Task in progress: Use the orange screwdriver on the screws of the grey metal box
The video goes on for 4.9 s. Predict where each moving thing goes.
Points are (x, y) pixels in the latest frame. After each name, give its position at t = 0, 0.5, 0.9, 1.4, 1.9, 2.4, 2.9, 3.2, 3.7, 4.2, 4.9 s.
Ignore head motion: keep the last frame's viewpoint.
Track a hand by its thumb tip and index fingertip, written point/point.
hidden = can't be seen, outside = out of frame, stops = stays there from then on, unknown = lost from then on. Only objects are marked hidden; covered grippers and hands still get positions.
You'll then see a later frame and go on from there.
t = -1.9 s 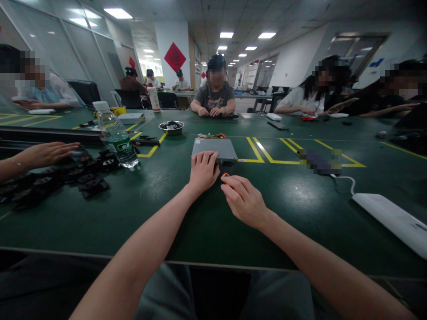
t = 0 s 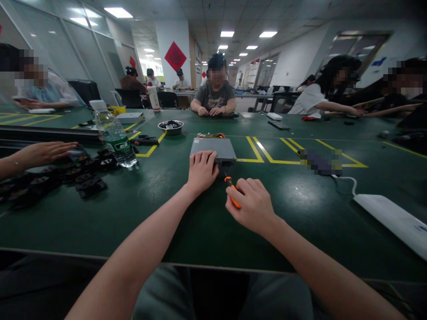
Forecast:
orange and black screwdriver: (229, 181) (228, 178) (231, 176) (230, 176) (231, 175) (231, 173) (226, 177) (227, 177) (233, 175) (246, 171) (245, 171)
right hand: (317, 192)/(316, 191) (316, 191)/(315, 189) (321, 187)/(322, 179) (322, 187)/(313, 182) (319, 185)/(317, 180) (321, 182)/(314, 179) (313, 188)/(308, 190) (313, 190)/(309, 194) (325, 190)/(322, 192) (338, 184)/(337, 183) (337, 183)/(335, 181)

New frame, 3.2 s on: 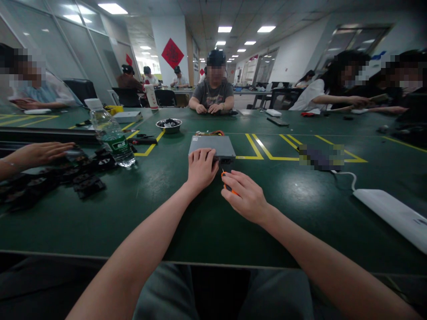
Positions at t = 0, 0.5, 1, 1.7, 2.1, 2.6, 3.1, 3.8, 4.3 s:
orange and black screwdriver: (225, 176) (231, 174) (245, 170) (244, 170) (241, 172) (240, 173) (246, 171) (244, 175) (244, 175)
right hand: (313, 188)/(309, 191) (325, 187)/(322, 190) (337, 181)/(337, 180) (336, 181)/(334, 179) (333, 184)/(329, 186) (332, 183)/(330, 179) (337, 175)/(340, 171) (332, 184)/(335, 180) (336, 183)/(334, 180)

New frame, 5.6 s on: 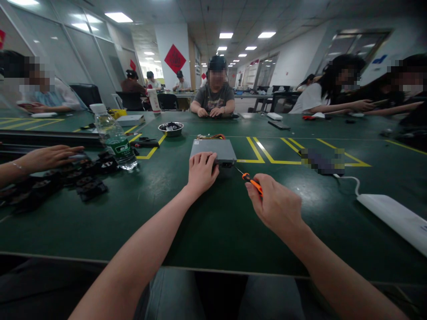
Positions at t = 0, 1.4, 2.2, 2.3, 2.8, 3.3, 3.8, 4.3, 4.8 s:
orange and black screwdriver: (248, 179) (243, 183) (241, 183) (244, 182) (241, 183) (239, 184) (226, 186) (223, 188) (222, 186)
right hand: (336, 182)/(342, 177) (332, 193)/(330, 193) (327, 192)/(328, 189) (326, 190)/(333, 179) (330, 194)/(328, 195) (330, 194)/(330, 195) (322, 194)/(320, 194) (318, 195)/(318, 196) (317, 191)/(317, 185)

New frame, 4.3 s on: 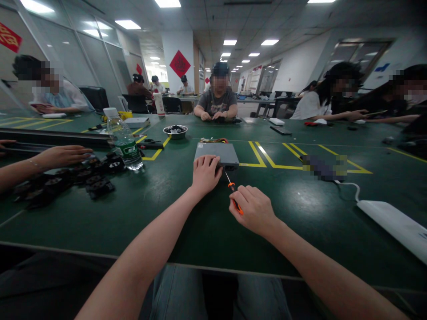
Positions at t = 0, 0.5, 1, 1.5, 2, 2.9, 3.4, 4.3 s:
right hand: (321, 197)/(321, 198) (320, 193)/(320, 187) (320, 193)/(310, 187) (318, 194)/(309, 189) (318, 194)/(311, 190) (319, 191)/(317, 189) (318, 192)/(317, 186) (320, 192)/(320, 187)

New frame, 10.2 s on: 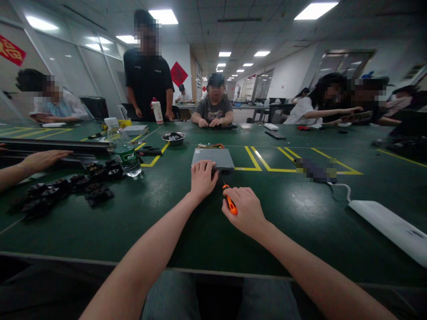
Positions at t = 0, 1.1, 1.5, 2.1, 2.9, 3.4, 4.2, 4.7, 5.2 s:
orange and black screwdriver: (226, 190) (230, 190) (237, 188) (237, 188) (225, 194) (228, 190) (227, 192) (229, 191) (231, 191)
right hand: (312, 199)/(310, 194) (317, 200)/(317, 197) (324, 195)/(325, 193) (321, 193)/(325, 191) (326, 196)/(320, 193) (326, 195)/(324, 190) (324, 205)/(318, 193) (318, 209)/(313, 197) (322, 207)/(318, 195)

